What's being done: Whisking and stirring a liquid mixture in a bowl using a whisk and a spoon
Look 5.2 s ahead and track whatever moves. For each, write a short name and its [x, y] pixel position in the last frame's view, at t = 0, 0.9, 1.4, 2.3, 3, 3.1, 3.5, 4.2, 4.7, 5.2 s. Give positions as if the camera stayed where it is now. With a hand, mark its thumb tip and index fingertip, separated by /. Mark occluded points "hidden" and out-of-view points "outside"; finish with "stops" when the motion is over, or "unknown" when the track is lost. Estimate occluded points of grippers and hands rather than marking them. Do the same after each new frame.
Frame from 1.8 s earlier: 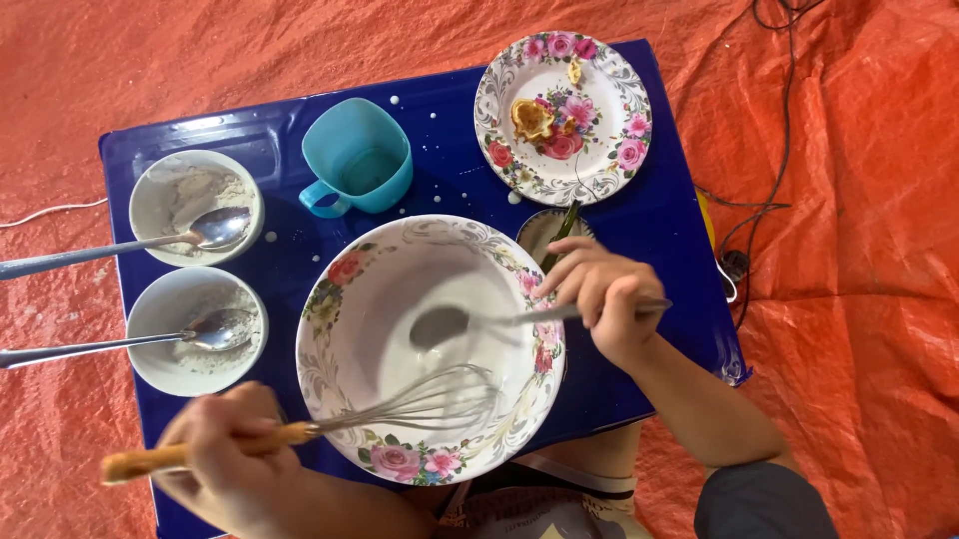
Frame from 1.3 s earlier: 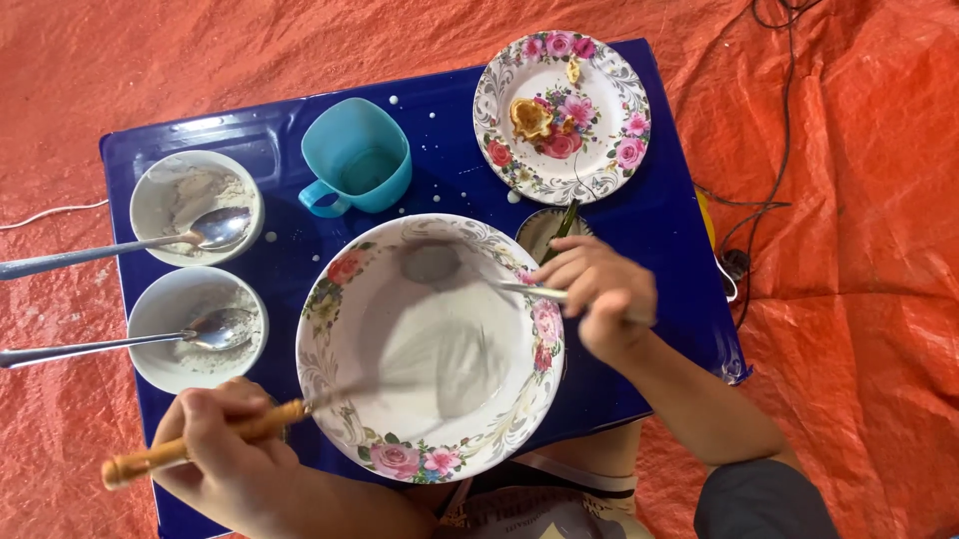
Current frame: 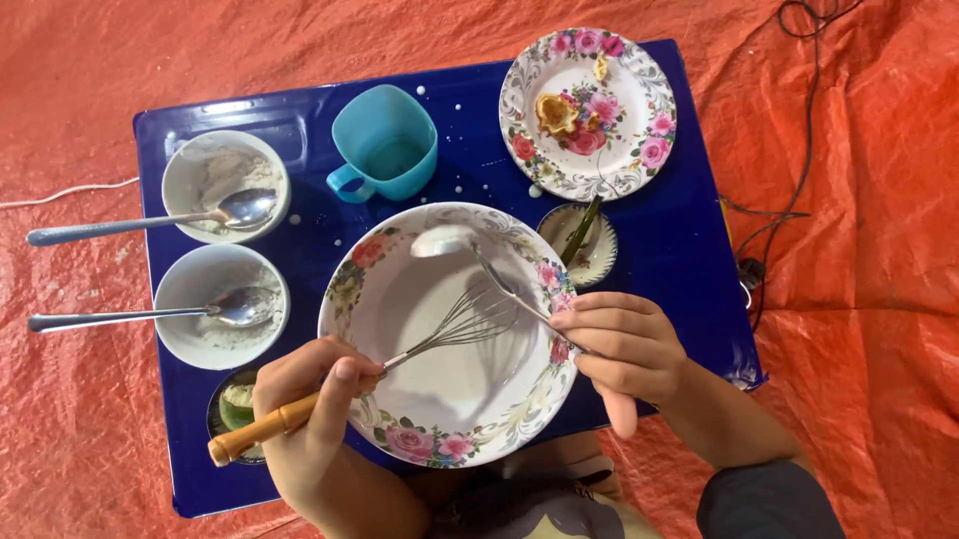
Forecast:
wire whisk with wooden handle: [378, 371] [380, 372] [383, 370] [371, 393] [370, 396] [358, 382] [350, 381] [344, 405] [340, 416] [364, 384]
metal ladle spoon: [524, 304] [530, 299] [583, 307] [543, 310] [562, 322] [554, 301] [555, 311] [551, 311] [566, 328] [537, 298]
left hand: [349, 357]/[376, 373] [351, 359]/[377, 376] [353, 358]/[379, 373] [338, 378]/[364, 400] [319, 365]/[354, 398] [307, 352]/[350, 377] [284, 360]/[325, 397] [267, 382]/[310, 418] [274, 392]/[304, 433] [330, 381]/[341, 415]
right hand: [623, 441]/[577, 364] [631, 436]/[586, 363] [724, 456]/[644, 380] [633, 364]/[588, 348] [650, 319]/[609, 345] [641, 324]/[607, 343] [649, 342]/[599, 342] [652, 335]/[603, 345] [663, 333]/[615, 349] [629, 350]/[596, 343]

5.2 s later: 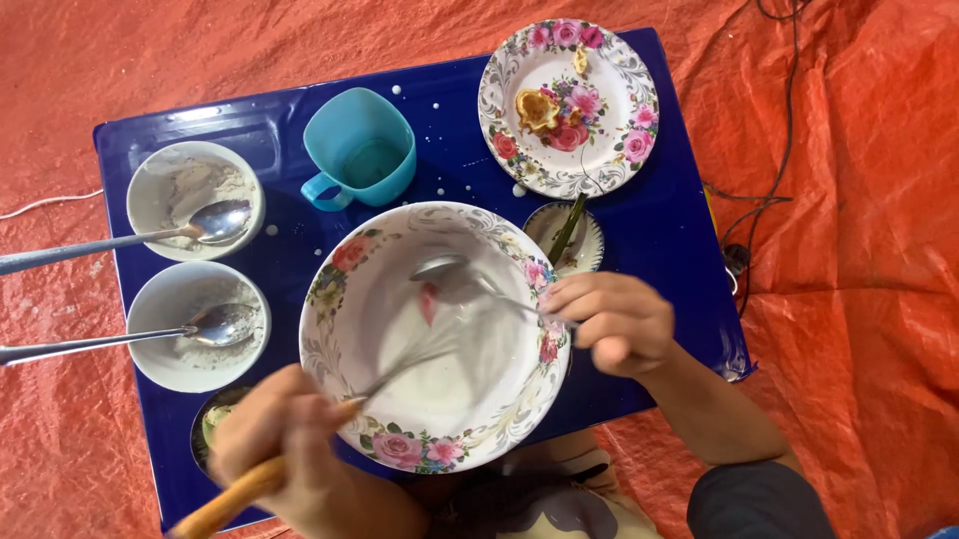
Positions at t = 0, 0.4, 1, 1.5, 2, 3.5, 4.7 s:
wire whisk with wooden handle: [349, 406] [312, 423] [355, 428] [318, 418] [326, 458] [338, 428] [343, 386]
metal ladle spoon: [524, 307] [530, 320] [504, 347] [515, 311] [547, 318] [538, 337] [526, 306]
left hand: [312, 406]/[326, 439] [256, 412]/[270, 453] [312, 437]/[327, 450] [254, 420]/[294, 449] [201, 529]/[302, 462] [274, 403]/[300, 442] [255, 381]/[301, 395]
right hand: [619, 359]/[586, 349] [613, 362]/[584, 357] [571, 392]/[548, 371] [581, 358]/[566, 354] [618, 358]/[591, 348] [651, 330]/[596, 351] [618, 320]/[561, 318]

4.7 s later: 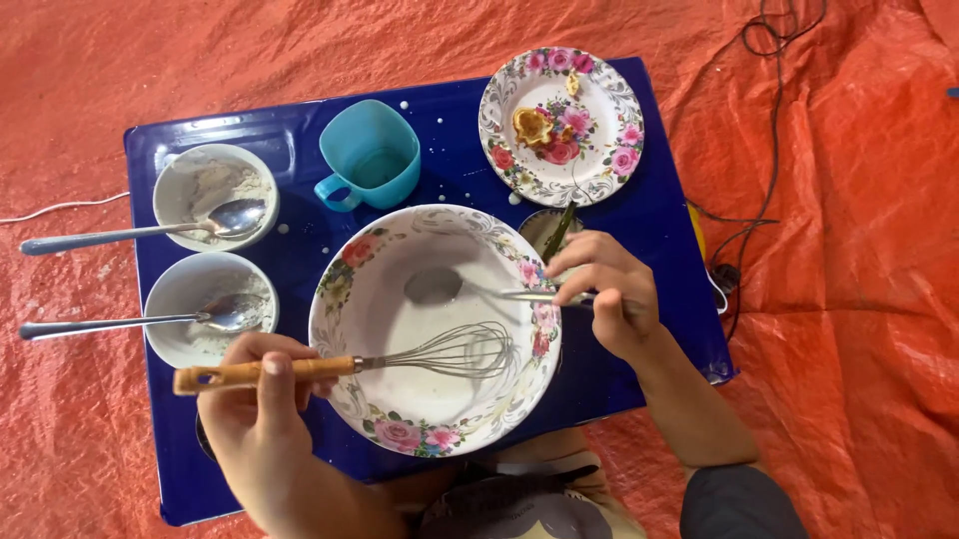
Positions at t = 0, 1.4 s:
wire whisk with wooden handle: [354, 364] [375, 391]
metal ladle spoon: [524, 295] [533, 320]
left hand: [277, 350]/[315, 371] [353, 462]/[347, 441]
right hand: [606, 303]/[556, 309] [596, 395]/[639, 325]

